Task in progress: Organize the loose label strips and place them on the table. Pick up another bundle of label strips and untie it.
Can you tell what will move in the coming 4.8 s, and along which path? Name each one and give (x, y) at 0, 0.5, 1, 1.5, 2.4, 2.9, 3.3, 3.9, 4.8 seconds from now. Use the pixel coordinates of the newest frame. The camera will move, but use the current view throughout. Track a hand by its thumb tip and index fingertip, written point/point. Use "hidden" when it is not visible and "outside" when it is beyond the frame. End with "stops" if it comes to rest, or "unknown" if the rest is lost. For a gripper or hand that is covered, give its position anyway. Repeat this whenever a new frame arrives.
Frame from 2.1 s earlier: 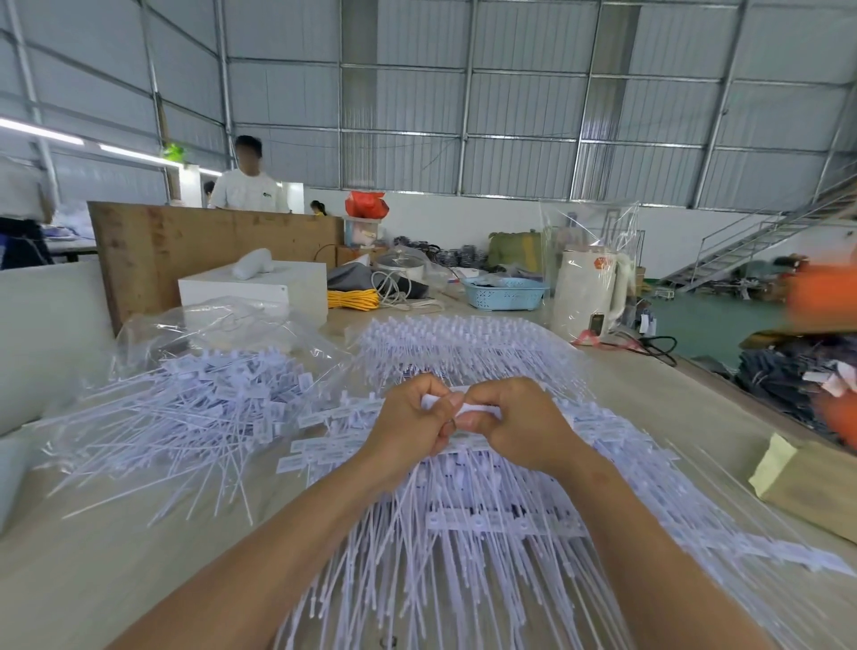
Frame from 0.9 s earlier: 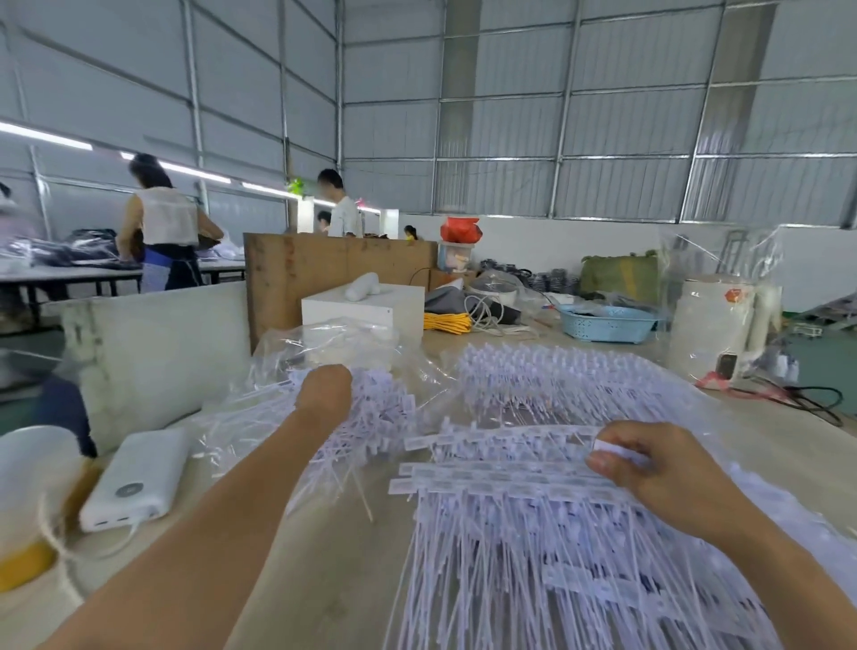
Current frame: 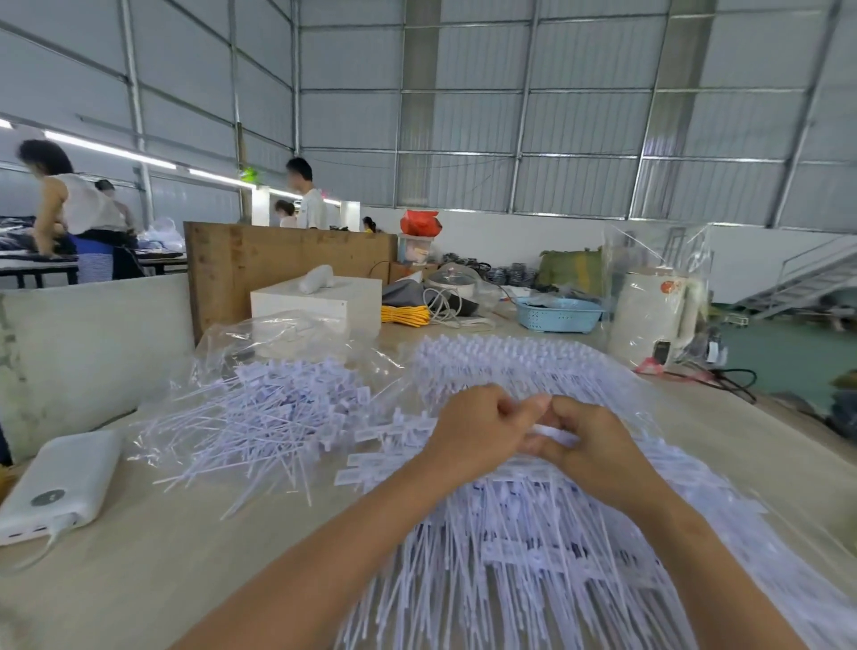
white plastic label tie strip: (553, 433) (541, 434) (540, 439) (611, 407) (519, 430) (511, 416) (532, 427) (544, 416) (388, 311)
left hand: (548, 392)/(522, 430) (519, 418)/(525, 446) (530, 421)/(518, 449) (509, 403)/(507, 428) (515, 412)/(498, 427) (511, 392)/(506, 419) (518, 389)/(538, 420) (543, 395)/(543, 427) (379, 362)/(400, 351)
right hand: (510, 442)/(524, 433) (520, 435)/(523, 434) (529, 439)/(523, 444) (592, 377)/(589, 384) (517, 435)/(524, 448) (656, 354)/(658, 371) (522, 400)/(520, 413) (529, 403)/(526, 388) (560, 385)/(569, 354)

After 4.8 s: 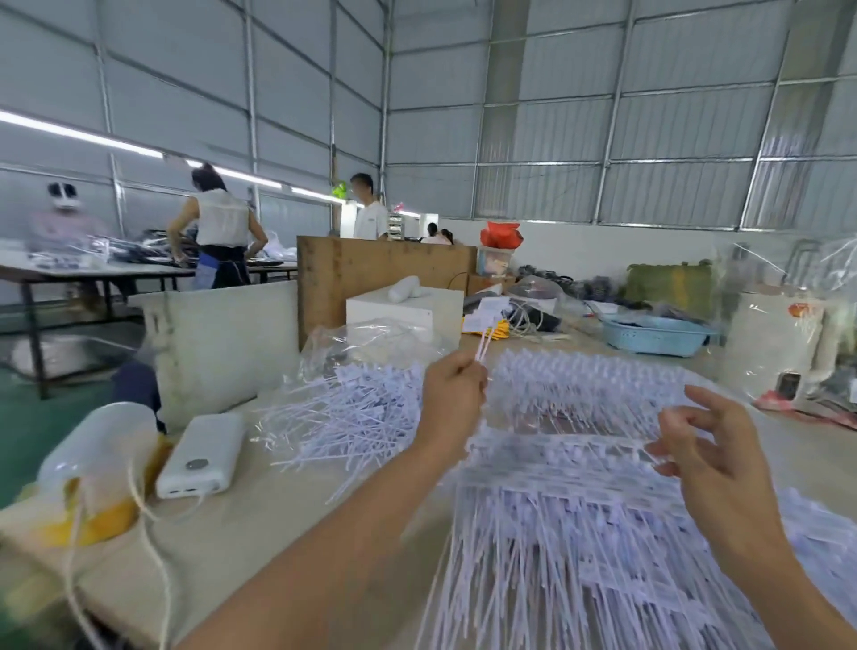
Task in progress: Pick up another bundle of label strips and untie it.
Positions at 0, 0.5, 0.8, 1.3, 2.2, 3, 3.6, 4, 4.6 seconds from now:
white plastic label tie strip: (485, 324) (337, 385) hidden hidden hidden hidden hidden hidden hidden
long white plastic label tie strip: (589, 478) (589, 478) (589, 478) (589, 478) (652, 494) (732, 463) (758, 531) (761, 552) (768, 557)
left hand: (473, 373)/(496, 363) (334, 398)/(337, 393) (343, 398)/(345, 389) (352, 382)/(350, 381) (543, 484)/(530, 461) (556, 429)/(540, 401) (570, 453)/(550, 406) (551, 427)/(551, 446) (573, 433)/(561, 465)
right hand: (672, 413)/(681, 380) (599, 450)/(607, 421) (594, 455)/(602, 425) (608, 450)/(620, 419) (639, 501)/(629, 489) (761, 465)/(734, 443) (555, 446)/(554, 442) (554, 458)/(559, 466) (560, 469)/(557, 482)

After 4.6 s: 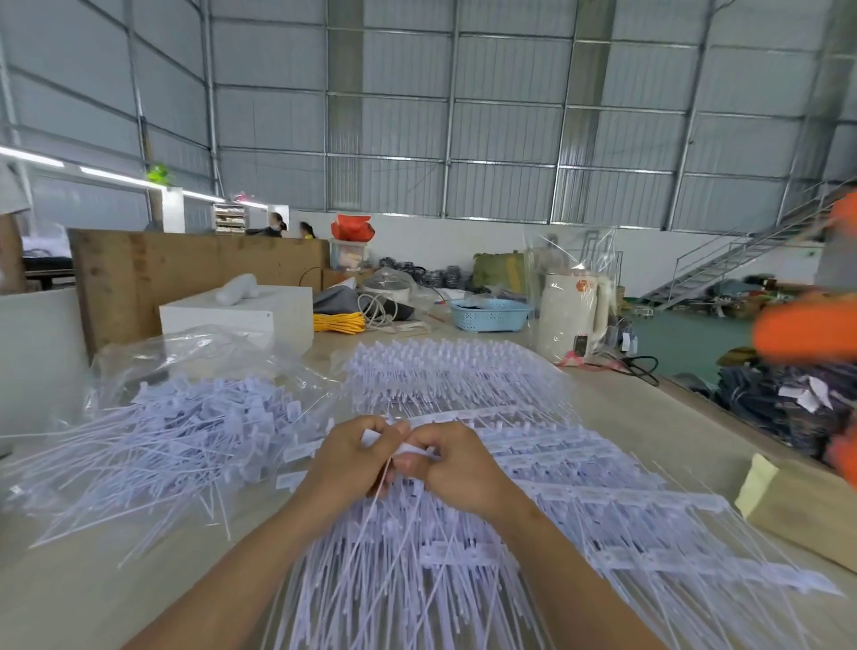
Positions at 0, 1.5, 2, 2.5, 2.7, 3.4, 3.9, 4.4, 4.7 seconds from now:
long white plastic label tie strip: (549, 489) (577, 490) (573, 485) (575, 484) (573, 480) (563, 431) (525, 450) (530, 442) (535, 449)
small bunch of white label ties: hidden (377, 440) (391, 449) (405, 461) (405, 462) (372, 471) (391, 469) (388, 454) (393, 456)
left hand: (406, 417)/(396, 450) (383, 404)/(393, 420) (417, 426)/(414, 460) (427, 421)/(430, 447) (427, 418)/(423, 444) (421, 431)/(400, 461) (388, 387)/(433, 429) (411, 406)/(418, 433) (422, 415)/(425, 434)
right hand: (397, 454)/(396, 467) (421, 432)/(409, 431) (414, 452)/(420, 435) (429, 443)/(445, 462) (429, 449)/(442, 463) (420, 462)/(414, 476) (408, 441)/(395, 420) (415, 430)/(415, 407) (422, 439)/(432, 440)

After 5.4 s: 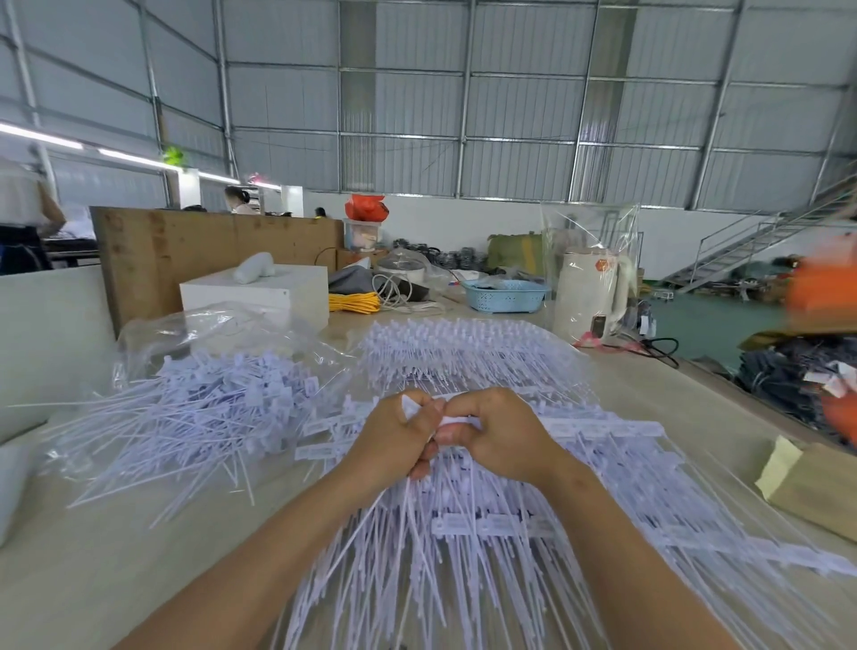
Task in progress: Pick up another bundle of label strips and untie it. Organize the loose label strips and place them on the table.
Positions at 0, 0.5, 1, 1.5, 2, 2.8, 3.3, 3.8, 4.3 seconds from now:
long white plastic label tie strip: (556, 428) (563, 415) (552, 419) (551, 418) (546, 411) (566, 350) (509, 433) (542, 449) (545, 405)
small bunch of white label ties: (412, 429) (341, 393) (199, 379) hidden hidden hidden hidden hidden hidden
left hand: (440, 398)/(434, 424) (402, 328)/(400, 356) (218, 368)/(220, 358) (239, 365)/(232, 337) (412, 327)/(374, 359) (471, 377)/(476, 396) (418, 389)/(419, 399) (435, 375)/(426, 398) (426, 420)/(411, 430)
right hand: (432, 428)/(430, 431) (452, 414)/(470, 429) (445, 402)/(458, 421) (440, 407)/(451, 426) (424, 410)/(428, 393) (564, 375)/(537, 337) (447, 455)/(450, 430) (431, 401)/(421, 404) (424, 432)/(419, 440)

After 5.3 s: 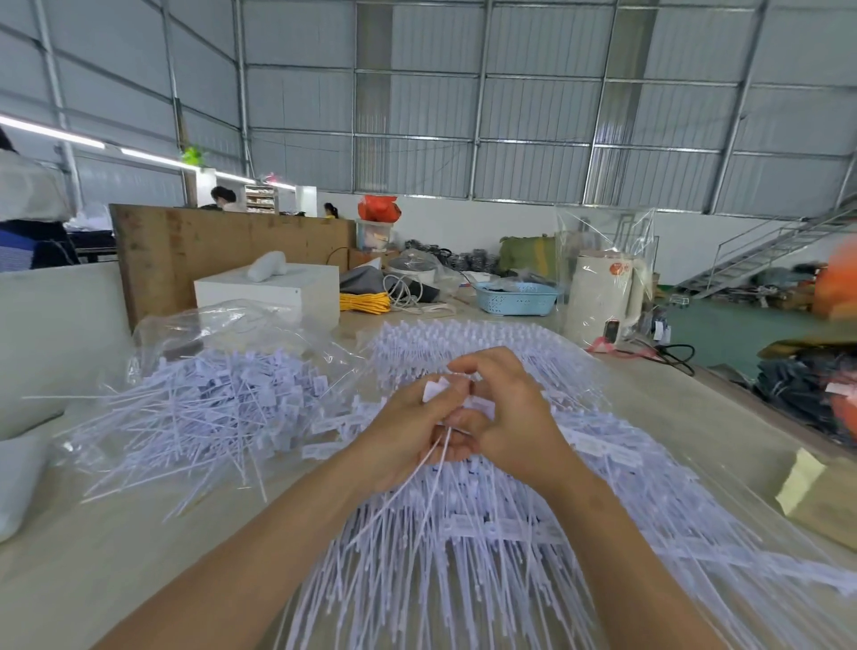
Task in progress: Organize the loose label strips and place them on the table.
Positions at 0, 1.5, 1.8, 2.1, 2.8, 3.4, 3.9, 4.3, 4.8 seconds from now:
long white plastic label tie strip: (562, 434) (558, 425) (554, 414) (537, 382) (503, 406) (497, 418) (497, 417) (527, 432) (510, 417)
small bunch of white label ties: (435, 426) (414, 434) (425, 401) (434, 394) (429, 409) (438, 424) (437, 419) (433, 424) (407, 377)
left hand: (469, 376)/(481, 396) (458, 415)/(445, 434) (442, 358)/(460, 384) (453, 361)/(467, 366) (465, 384)/(464, 388) (439, 359)/(456, 407) (467, 376)/(471, 412) (468, 403)/(468, 422) (418, 314)/(427, 357)
right hand: (448, 412)/(444, 368) (451, 441)/(447, 445) (464, 393)/(467, 409) (478, 367)/(481, 363) (468, 398)/(470, 400) (464, 415)/(464, 425) (463, 417)/(467, 436) (464, 428)/(462, 438) (468, 413)/(482, 431)

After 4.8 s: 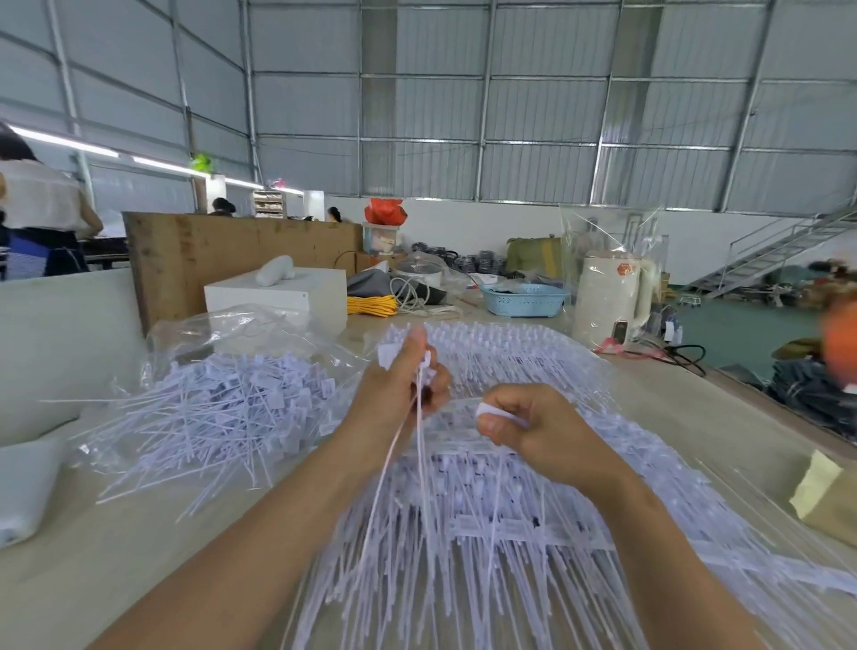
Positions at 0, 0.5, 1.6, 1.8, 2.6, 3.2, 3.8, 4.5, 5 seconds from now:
long white plastic label tie strip: (516, 420) (501, 419) (503, 423) (497, 432) (495, 436) (502, 421) (499, 425) (502, 437) (594, 361)
small bunch of white label ties: (412, 379) (213, 386) hidden hidden hidden hidden hidden hidden hidden
small bunch of white label ties: hidden hidden hidden hidden hidden (452, 433) (455, 434) (447, 450) (433, 428)
left hand: (423, 317)/(432, 360) (249, 383)/(242, 386) (504, 386)/(473, 435) (479, 412)/(471, 437) (486, 405)/(486, 446) (461, 401)/(478, 413) (480, 398)/(479, 424) (495, 413)/(483, 432) (453, 384)/(450, 398)
right hand: (474, 415)/(488, 433) (461, 417)/(492, 442) (465, 423)/(468, 411) (462, 441)/(468, 409) (481, 441)/(478, 450) (499, 427)/(474, 413) (488, 427)/(496, 447) (482, 444)/(465, 437) (587, 353)/(571, 338)

